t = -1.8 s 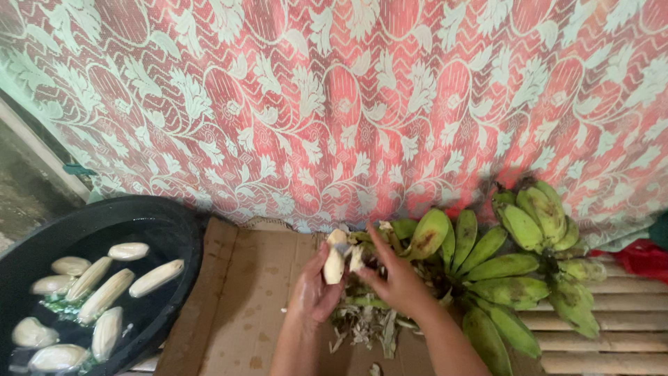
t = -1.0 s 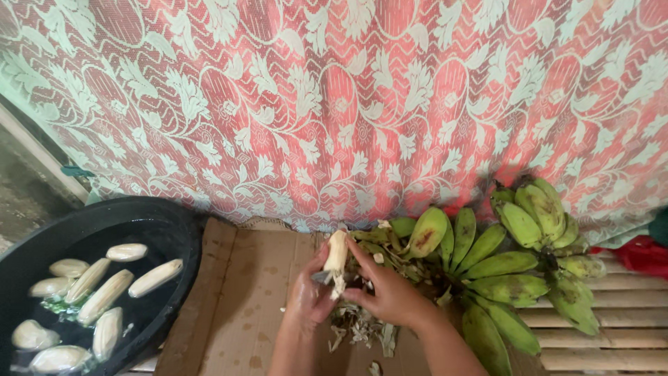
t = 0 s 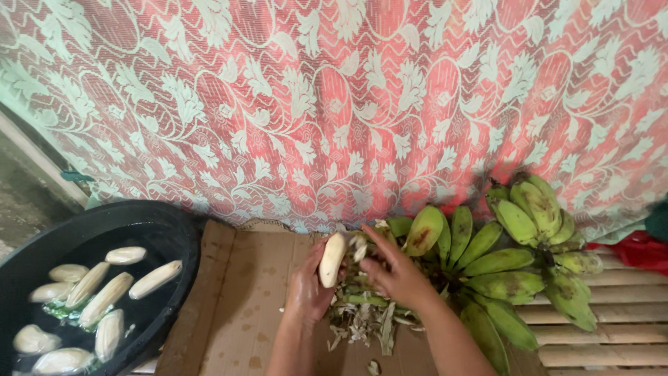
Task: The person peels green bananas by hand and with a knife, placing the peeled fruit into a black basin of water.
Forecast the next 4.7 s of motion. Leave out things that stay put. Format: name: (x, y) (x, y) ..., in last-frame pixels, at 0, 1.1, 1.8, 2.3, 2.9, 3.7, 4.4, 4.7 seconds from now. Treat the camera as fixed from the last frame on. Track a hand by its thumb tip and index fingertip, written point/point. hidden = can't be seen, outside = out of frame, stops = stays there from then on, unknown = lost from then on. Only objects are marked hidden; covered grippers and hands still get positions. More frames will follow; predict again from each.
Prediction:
peeled pale banana: (332, 260) (335, 262) (335, 258) (322, 244) (331, 247) (331, 249) (324, 241) (323, 247)
small knife with yellow handle: (367, 255) (362, 253) (355, 263) (336, 264) (339, 264) (355, 253) (342, 264) (349, 257)
left hand: (321, 246)/(335, 233) (324, 244)/(339, 241) (322, 246)/(338, 239) (305, 250)/(306, 231) (320, 254)/(322, 236) (318, 248)/(326, 238) (309, 245)/(317, 230) (311, 243)/(322, 233)
right hand: (360, 264)/(365, 225) (352, 262)/(375, 216) (347, 272)/(367, 221) (332, 279)/(348, 235) (334, 276)/(345, 238) (351, 263)/(350, 248) (341, 279)/(343, 241) (343, 268)/(342, 243)

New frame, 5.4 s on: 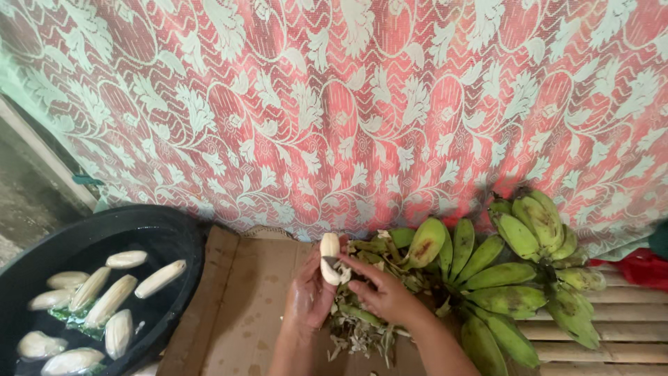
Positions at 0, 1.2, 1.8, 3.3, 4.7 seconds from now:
peeled pale banana: (331, 258) (340, 273) (339, 268) (344, 272) (343, 275)
small knife with yellow handle: (349, 272) (366, 261) (357, 279) (373, 258) (371, 264)
left hand: (315, 254)/(331, 238) (329, 260)/(342, 244) (326, 259)/(338, 243) (331, 258)/(347, 251) (333, 261)/(349, 255)
right hand: (348, 288)/(339, 256) (363, 276)/(378, 228) (352, 297)/(361, 245) (370, 270)/(368, 245) (365, 275)/(360, 247)

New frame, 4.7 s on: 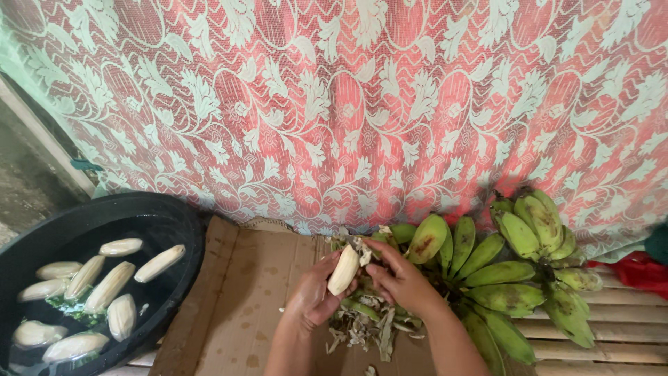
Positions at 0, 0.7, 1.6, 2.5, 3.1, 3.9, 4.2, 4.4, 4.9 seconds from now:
peeled pale banana: (343, 269) (335, 263) (226, 207) (127, 264) stops
short banana, green with a brown blotch: (427, 240) (427, 240) (427, 240) (392, 217) (356, 243) (349, 252) (346, 263) (349, 270) (323, 244)
small knife with yellow handle: (373, 259) (377, 254) hidden (460, 233) (371, 259) (385, 261) (373, 271) (389, 261) (387, 258)
left hand: (335, 255)/(350, 250) (325, 247)/(346, 246) (234, 216)/(225, 208) (399, 220)/(384, 202) (331, 244)/(355, 248) (334, 248)/(348, 245) (331, 246)/(342, 242) (352, 263)/(338, 236) (323, 245)/(312, 229)
right hand: (366, 270)/(362, 241) (372, 266)/(370, 233) (381, 260)/(380, 232) (460, 226)/(455, 222) (360, 263)/(370, 240) (382, 251)/(377, 249) (366, 266)/(365, 260) (383, 250)/(381, 255) (386, 253)/(400, 236)

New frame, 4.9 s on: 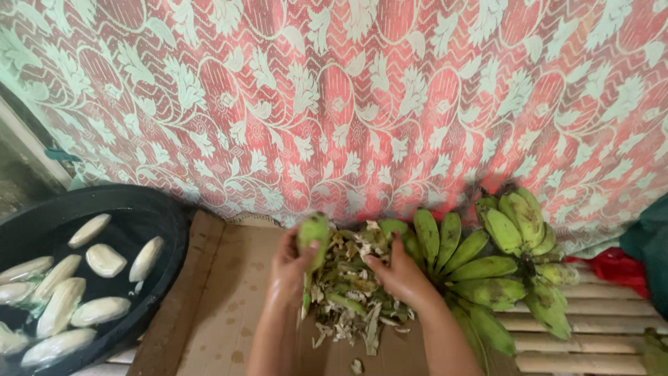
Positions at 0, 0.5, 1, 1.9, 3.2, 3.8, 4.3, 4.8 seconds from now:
short banana, green with a brown blotch: (313, 240) (336, 273) (331, 270) (326, 250) (318, 250) (323, 251) (326, 249) (328, 250)
small knife with yellow handle: (376, 254) (363, 273) (363, 267) (386, 266) (346, 277) (353, 280) stops
left hand: (312, 241)/(301, 225) (332, 269)/(338, 249) (334, 273)/(337, 248) (321, 249)/(326, 231) (312, 243)/(316, 228) (315, 244)/(319, 227) (324, 248)/(317, 227) (331, 253)/(318, 225)
right hand: (375, 249)/(389, 233) (354, 282)/(352, 242) (353, 275)/(348, 246) (378, 248)/(373, 231) (339, 271)/(335, 248) (344, 270)/(340, 246) (350, 260)/(342, 246) (351, 260)/(344, 246)

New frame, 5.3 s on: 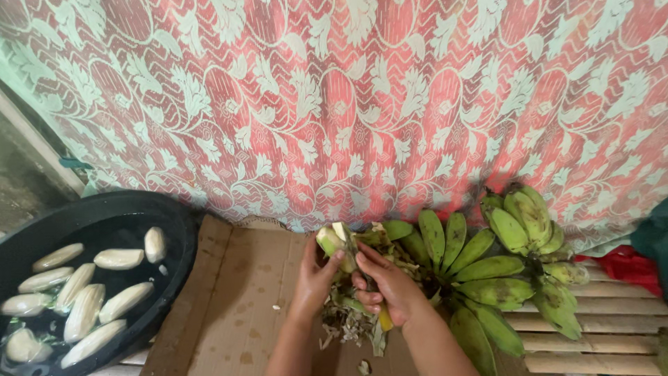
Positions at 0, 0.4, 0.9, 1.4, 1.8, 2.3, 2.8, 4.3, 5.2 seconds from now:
short banana, green with a brown blotch: (335, 247) (322, 252) (323, 248) (331, 246) (292, 238) (314, 241) (318, 241) (331, 249) (318, 245)
small knife with yellow handle: (366, 277) (393, 268) (352, 271) (359, 272) (387, 261) (342, 268) (349, 272) (365, 272) (378, 266)
left hand: (339, 252)/(326, 229) (319, 252)/(315, 230) (323, 250)/(315, 224) (332, 251)/(321, 222) (284, 238)/(293, 224) (303, 239)/(309, 227) (307, 238)/(314, 224) (327, 247)/(325, 231) (297, 238)/(308, 221)
right hand: (363, 257)/(353, 244) (390, 240)/(381, 236) (340, 279)/(340, 242) (355, 261)/(350, 245) (380, 242)/(377, 230) (335, 277)/(338, 239) (342, 278)/(340, 241) (353, 269)/(348, 244) (367, 260)/(375, 232)

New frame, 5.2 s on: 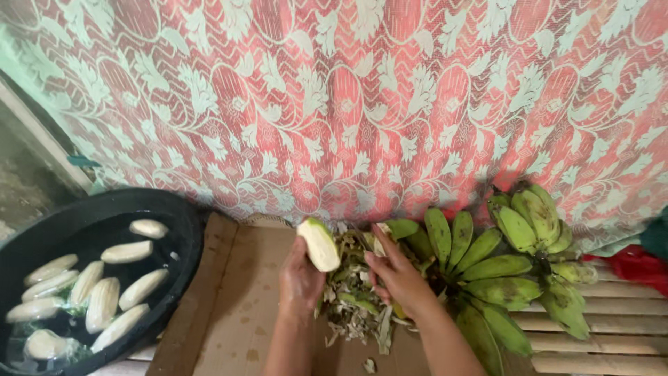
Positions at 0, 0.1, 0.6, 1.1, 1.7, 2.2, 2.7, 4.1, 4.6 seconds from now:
short banana, green with a brown blotch: (319, 244) (330, 248) (352, 243) (353, 255) (339, 244) (344, 245) (336, 245) (326, 239) (327, 240)
small knife with yellow handle: (380, 265) (370, 265) (363, 260) (388, 266) (368, 270) (374, 271) (380, 271) (355, 271) (357, 268)
left hand: (297, 238)/(308, 220) (311, 239)/(319, 220) (345, 250)/(344, 228) (346, 250)/(351, 229) (327, 242)/(328, 225) (334, 244)/(333, 225) (338, 247)/(336, 231) (321, 239)/(324, 226) (318, 236)/(329, 225)
right hand: (368, 259)/(376, 231) (361, 263)/(366, 232) (354, 263)/(364, 230) (383, 244)/(374, 239) (357, 260)/(358, 238) (367, 251)/(357, 239) (371, 254)/(360, 241) (349, 269)/(351, 245) (350, 264)/(349, 244)

